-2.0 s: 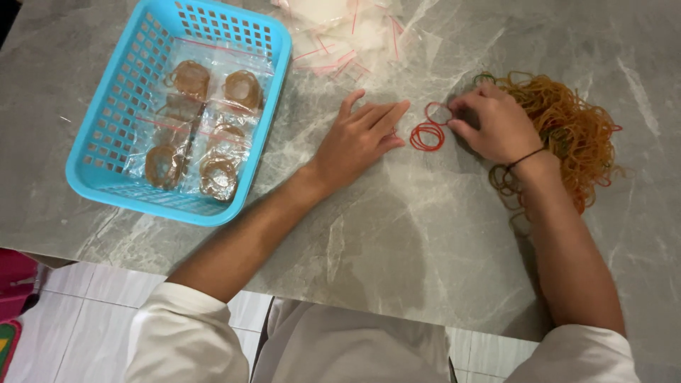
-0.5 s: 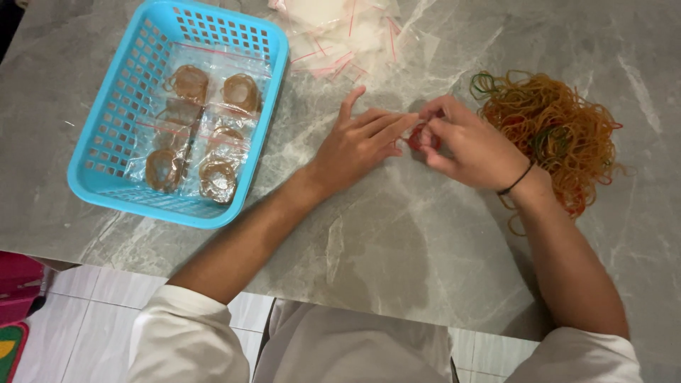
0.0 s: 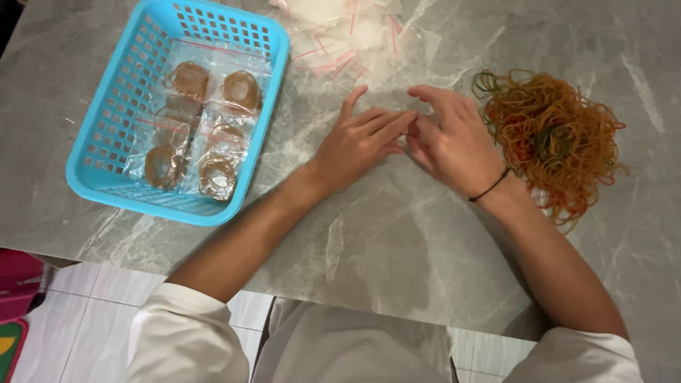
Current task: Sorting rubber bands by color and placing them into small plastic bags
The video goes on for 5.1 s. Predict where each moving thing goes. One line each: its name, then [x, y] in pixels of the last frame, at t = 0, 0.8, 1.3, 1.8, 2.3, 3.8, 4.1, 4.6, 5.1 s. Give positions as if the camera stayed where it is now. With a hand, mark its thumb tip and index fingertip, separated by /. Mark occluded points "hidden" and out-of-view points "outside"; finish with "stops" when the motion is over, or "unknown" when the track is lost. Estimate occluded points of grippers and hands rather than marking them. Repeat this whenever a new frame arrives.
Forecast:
red rubber band: hidden hidden hidden hidden hidden [432, 114] [427, 118] [415, 121] hidden
left hand: [408, 151]/[416, 113] [406, 141]/[410, 103] [405, 141]/[414, 106] [407, 143]/[415, 109] [406, 143]/[413, 110] [400, 134]/[408, 97] [401, 136]/[409, 98] [405, 144]/[412, 104] [406, 143]/[412, 104]
right hand: [407, 136]/[425, 135] [404, 137]/[404, 132] [412, 136]/[402, 132] [406, 155]/[397, 141] [406, 154]/[397, 141] [449, 121]/[454, 114] [443, 122]/[449, 116] [430, 122]/[435, 119] [410, 121]/[411, 123]

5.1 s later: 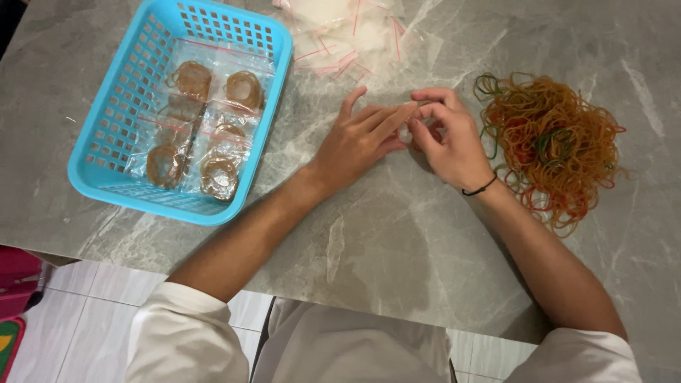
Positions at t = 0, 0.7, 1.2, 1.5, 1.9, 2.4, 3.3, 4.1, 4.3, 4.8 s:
red rubber band: [425, 140] [425, 140] [425, 140] [425, 140] [425, 140] [425, 140] [423, 141] [446, 115] [446, 115] [438, 113]
left hand: [407, 145]/[414, 106] [408, 142]/[414, 104] [407, 142]/[412, 106] [407, 142]/[413, 106] [406, 136]/[411, 99] stops
right hand: [412, 123]/[413, 125] [406, 127]/[406, 125] [411, 146]/[397, 138] [407, 143]/[392, 132] [415, 140]/[393, 128] [441, 125]/[427, 114] [430, 140]/[434, 133] [461, 109]/[463, 104] [458, 128]/[462, 116] [453, 122]/[464, 120]

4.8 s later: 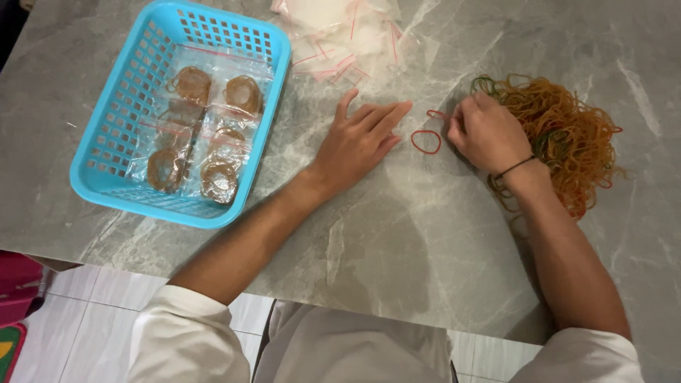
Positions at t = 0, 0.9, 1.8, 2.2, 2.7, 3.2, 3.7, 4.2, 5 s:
red rubber band: [436, 115] [416, 125] hidden hidden hidden hidden hidden hidden hidden
red rubber band: [426, 141] [426, 141] [426, 141] [426, 141] [426, 141] [421, 145] [422, 133] [413, 131] hidden
left hand: [399, 135]/[409, 104] [406, 143]/[413, 106] [403, 138]/[409, 98] [409, 143]/[414, 103] [405, 135]/[409, 95] [404, 139]/[412, 97] [407, 143]/[412, 97] [409, 145]/[411, 95] [404, 138]/[408, 94]
right hand: [451, 123]/[462, 121] [406, 130]/[410, 126] [414, 131]/[400, 115] [417, 135]/[403, 122] [435, 132]/[415, 123] [435, 147]/[442, 142] [438, 138]/[447, 131] [426, 136]/[431, 130] [412, 133]/[397, 129]

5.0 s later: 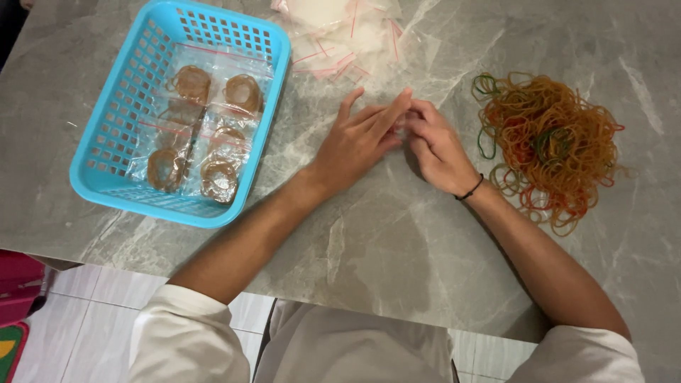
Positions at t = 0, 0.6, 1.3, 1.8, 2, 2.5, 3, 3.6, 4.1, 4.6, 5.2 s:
small clear zip bag: [400, 127] [399, 127] [398, 109] [399, 117] [401, 120] [404, 126] [395, 129] [391, 130] [406, 118] [403, 121] [397, 137]
left hand: [403, 137]/[406, 93] [405, 141]/[407, 95] [384, 116]/[385, 97] [393, 125]/[392, 110] [406, 125]/[407, 106] [392, 110]/[395, 105] [394, 110]/[397, 107] [392, 110]/[396, 107] [402, 130]/[396, 120] [409, 140]/[399, 135] [391, 112]/[390, 112]
right hand: [411, 131]/[395, 128] [399, 151]/[386, 132] [422, 115]/[419, 105] [418, 122]/[417, 103] [421, 118]/[420, 101] [417, 123]/[414, 104] [418, 140]/[404, 130] [420, 142]/[403, 131] [428, 111]/[426, 94] [425, 108]/[424, 105] [415, 116]/[416, 109]

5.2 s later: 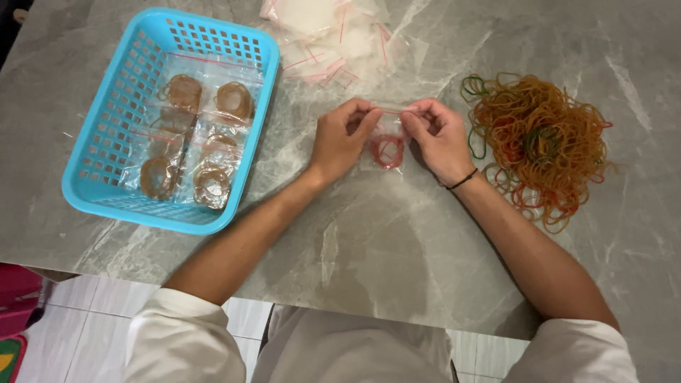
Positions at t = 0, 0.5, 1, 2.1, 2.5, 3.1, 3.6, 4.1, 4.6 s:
small clear zip bag: [387, 138] [387, 140] [389, 144] [386, 151] [385, 138] [389, 130] [383, 159] [124, 125] [145, 139]
left hand: [380, 113]/[379, 114] [378, 110]/[377, 108] [378, 113]/[378, 115] [387, 121]/[386, 122] [374, 108]/[375, 109] [389, 128]/[385, 121] [395, 170]/[401, 171] [158, 117]/[135, 97] [187, 136]/[182, 126]
right hand: [405, 116]/[406, 109] [403, 118]/[403, 114] [403, 119]/[401, 118] [392, 125]/[392, 123] [408, 113]/[408, 113] [402, 125]/[406, 117] [433, 105]/[432, 111] [419, 105]/[416, 110] [431, 112]/[425, 117]

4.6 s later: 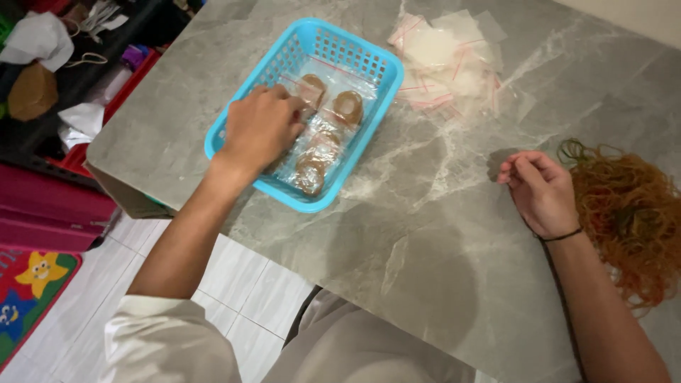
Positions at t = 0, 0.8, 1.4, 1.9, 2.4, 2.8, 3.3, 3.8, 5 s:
small clear zip bag: [289, 115] [407, 134] stops
green rubber band: hidden hidden [557, 199] [530, 210] stops
green rubber band: hidden hidden hidden hidden [648, 233] [664, 225] [542, 209] [537, 209] [533, 212]
left hand: [298, 123]/[296, 114] [458, 192]/[463, 182] [463, 206]/[472, 194] [477, 204]/[485, 195] [474, 206]/[482, 197] [480, 204]/[488, 197] [475, 206]/[480, 196] stops
right hand: [519, 161]/[511, 163] [549, 184]/[549, 179] [559, 215]/[562, 215] [574, 221]/[576, 216] [632, 240]/[647, 242] [671, 226]/[675, 228] [550, 217]/[553, 216] [539, 224]/[538, 219] [555, 221]/[559, 219]

